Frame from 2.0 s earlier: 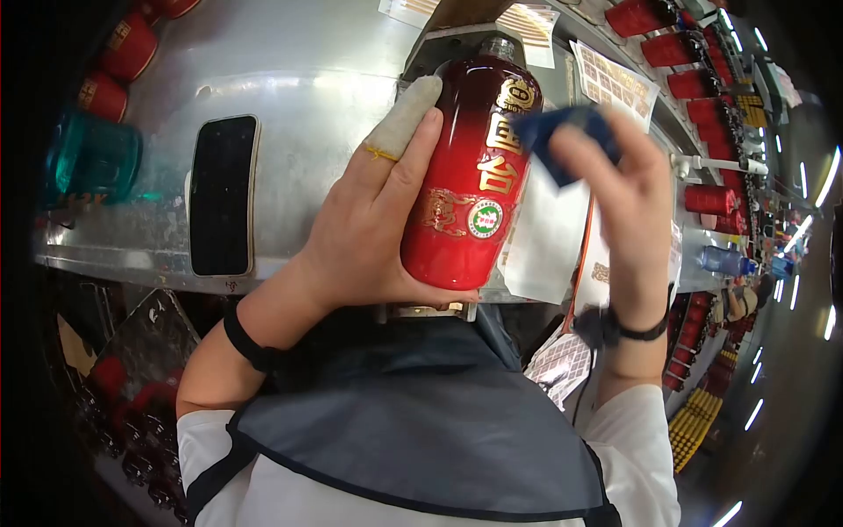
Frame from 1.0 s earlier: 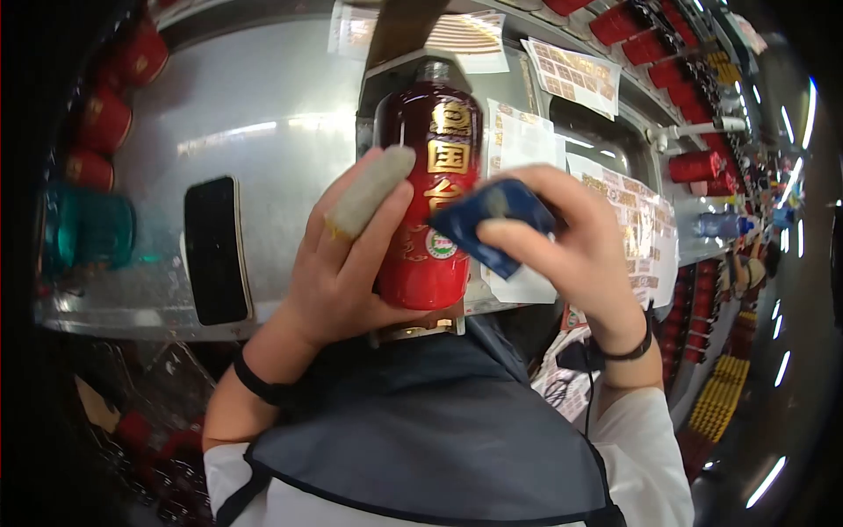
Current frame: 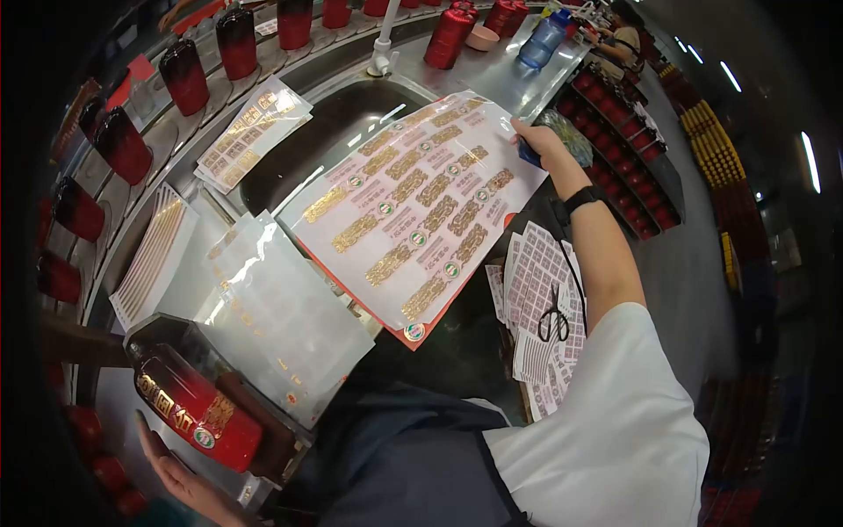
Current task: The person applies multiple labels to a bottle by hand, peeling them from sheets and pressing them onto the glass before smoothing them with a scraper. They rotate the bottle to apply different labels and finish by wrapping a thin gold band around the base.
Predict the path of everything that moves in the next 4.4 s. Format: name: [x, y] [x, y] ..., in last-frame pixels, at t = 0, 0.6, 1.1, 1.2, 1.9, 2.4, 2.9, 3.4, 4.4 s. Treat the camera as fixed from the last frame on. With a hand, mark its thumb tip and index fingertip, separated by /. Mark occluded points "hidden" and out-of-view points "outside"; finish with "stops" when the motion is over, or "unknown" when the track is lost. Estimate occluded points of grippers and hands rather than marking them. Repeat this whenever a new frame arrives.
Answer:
red glass bottle with gold lettering: [195, 406] [195, 406] [191, 408] [191, 412] [187, 424] [191, 415] stops
blue plastic scraper: [529, 152] [519, 128] [371, 259] [353, 280] [246, 427] [290, 443] stops
left hand: [154, 456]/[138, 421] [166, 476]/[151, 446] [260, 443]/[179, 430] [250, 444]/[175, 431] [227, 455]/[175, 429] [223, 456]/[179, 426] stops
right hand: [508, 119]/[513, 143] [500, 118]/[514, 119] [324, 255]/[315, 255] [289, 361]/[278, 360] [217, 424]/[174, 393] [239, 443]/[214, 387] [237, 436]/[216, 388] stops

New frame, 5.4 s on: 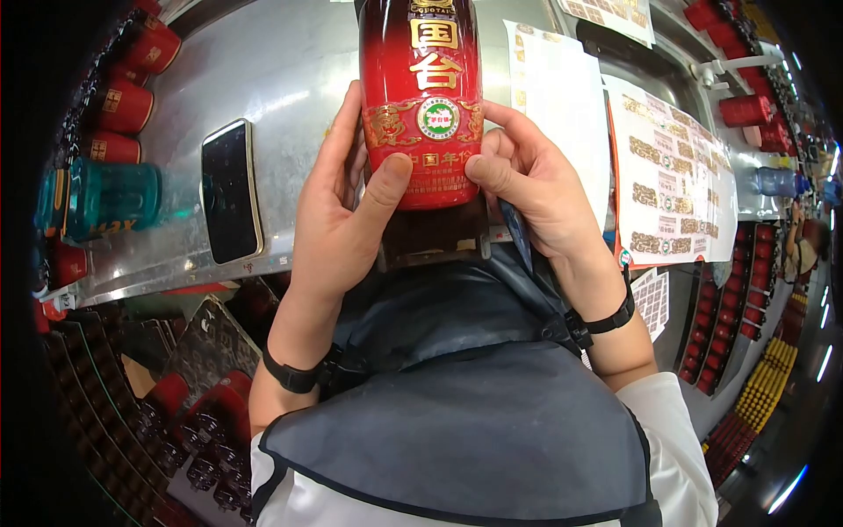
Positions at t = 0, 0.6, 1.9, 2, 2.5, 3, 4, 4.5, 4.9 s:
red glass bottle with gold lettering: [421, 92] [422, 92] [422, 91] [423, 91] [422, 95] [407, 95] [397, 94] stops
blue plastic scraper: [516, 235] [514, 237] [517, 220] [534, 190] [536, 170] [500, 171] [435, 187] [439, 180] [445, 179]
left hand: [406, 156]/[363, 91] [404, 154]/[363, 89] [403, 153]/[364, 89] [404, 153]/[363, 90] [406, 153]/[363, 92] [448, 224]/[349, 93] [428, 198]/[358, 94] stops
right hand: [462, 164]/[464, 111] [460, 166]/[463, 111] [507, 130]/[471, 127] [548, 112]/[496, 115] [521, 164]/[520, 135] [491, 180]/[476, 144] [480, 243]/[412, 199] [486, 239]/[415, 194] [493, 231]/[426, 188]

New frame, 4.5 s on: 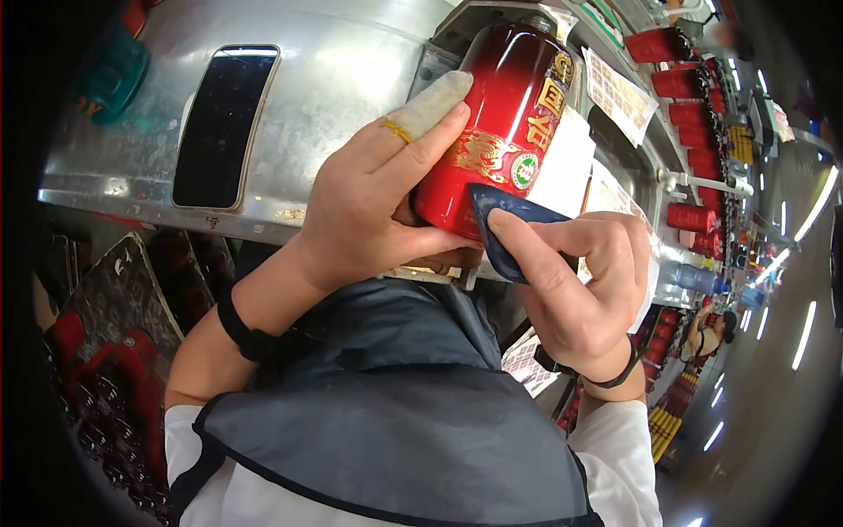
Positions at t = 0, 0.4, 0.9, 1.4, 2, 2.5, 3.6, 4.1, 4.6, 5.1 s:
blue plastic scraper: [511, 224] [514, 224] [499, 242] [517, 244] [535, 229] [493, 212] [539, 254] [514, 232] [514, 231] [568, 188]
gold text decal label: [494, 199] [495, 201] [496, 203] [493, 205] [486, 201] hidden [474, 204] [469, 202] [463, 203] [480, 209]
left hand: [455, 225]/[476, 114] [454, 222]/[478, 113] [452, 218]/[476, 113] [458, 224]/[476, 111] [454, 222]/[470, 107] [453, 221]/[472, 111] [446, 227]/[452, 110] [446, 220]/[450, 106] [448, 224]/[448, 105] [449, 223]/[459, 107]
right hand: [521, 282]/[501, 231] [527, 277]/[511, 230] [517, 289]/[495, 249] [538, 273]/[537, 226] [526, 235]/[530, 197] [496, 222]/[492, 191] [542, 257]/[553, 224] [528, 268]/[536, 233] [524, 278]/[529, 240] [559, 203]/[563, 175]

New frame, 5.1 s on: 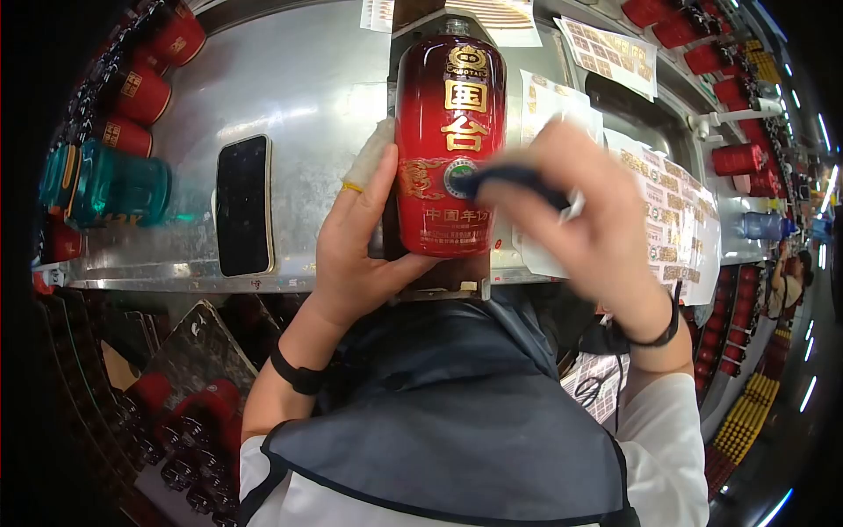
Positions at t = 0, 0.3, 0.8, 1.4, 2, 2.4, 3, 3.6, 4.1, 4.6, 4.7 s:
blue plastic scraper: [511, 182] [436, 274] [513, 217] [652, 170] [576, 69] [549, 43] [548, 43] [675, 146] [649, 318] [629, 410] [665, 420]
thin gold band decal: hidden hidden hidden hidden hidden hidden [500, 25] [566, 46] [537, 335] [564, 369] [627, 379]
left hand: [438, 244]/[396, 143] [434, 241]/[394, 143] [433, 243]/[387, 146] [442, 241]/[402, 136] [440, 264]/[383, 150] [427, 260]/[378, 151] [429, 258]/[380, 149] [477, 243]/[435, 85] [471, 315]/[510, 292] [513, 371]/[531, 342] [537, 382]/[564, 358]
right hand: [512, 199]/[494, 173] [470, 256]/[449, 234] [493, 260]/[487, 224] [659, 124]/[642, 140] [551, 37]/[560, 42] [523, 20]/[533, 26] [525, 24]/[534, 28] [618, 76]/[619, 56] [551, 377]/[546, 230] [571, 390]/[579, 371] [616, 413]/[632, 384]

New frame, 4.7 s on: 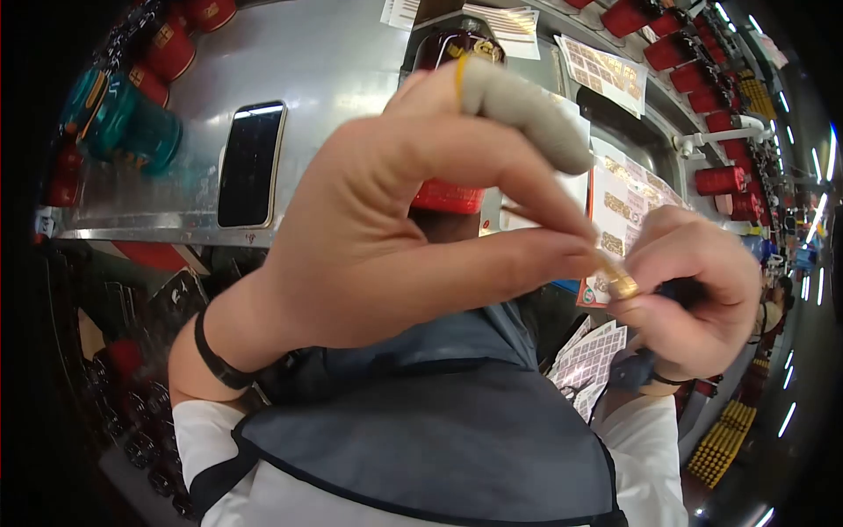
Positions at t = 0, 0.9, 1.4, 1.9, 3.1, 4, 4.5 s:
blue plastic scraper: [659, 329] [518, 261] [518, 261] [515, 261] [511, 262] stops
thin gold band decal: [615, 275] [443, 203] [444, 204] [442, 203] [440, 203] [436, 203] [433, 202]
left hand: [533, 272]/[556, 242] [411, 203]/[408, 197] [411, 205]/[406, 197] [410, 204]/[404, 196] [412, 203]/[402, 196] [401, 197]/[396, 199] [395, 193]/[388, 195]
right hand: [609, 323]/[620, 296] [469, 207]/[479, 213] [472, 207]/[480, 213] [470, 208]/[477, 212] [465, 208]/[475, 211] [464, 207]/[480, 214] [463, 205]/[481, 215]

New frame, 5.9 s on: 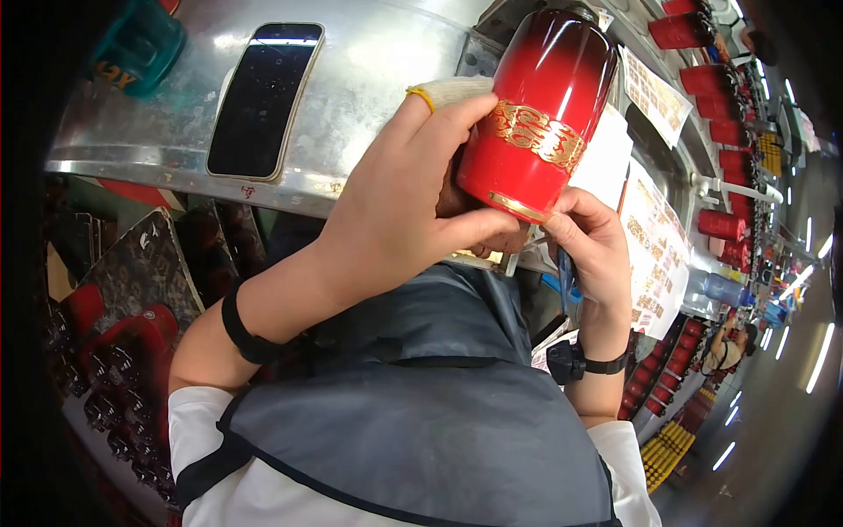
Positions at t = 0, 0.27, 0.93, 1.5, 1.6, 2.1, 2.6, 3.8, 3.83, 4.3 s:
gold text decal label: hidden hidden hidden hidden hidden [549, 192] [552, 197] [522, 186] stops
thin gold band decal: [518, 207] [529, 214] [514, 204] [534, 215] [521, 211] [510, 210] [509, 208] [511, 211] [510, 210] [516, 213]
left hand: [494, 216]/[490, 105] [495, 203]/[486, 92] [500, 277]/[523, 267] [466, 249]/[499, 237] [453, 246]/[486, 225] [479, 252]/[526, 247] [469, 215]/[513, 163] [484, 200]/[505, 114] [482, 198]/[504, 113] [464, 246]/[506, 221]

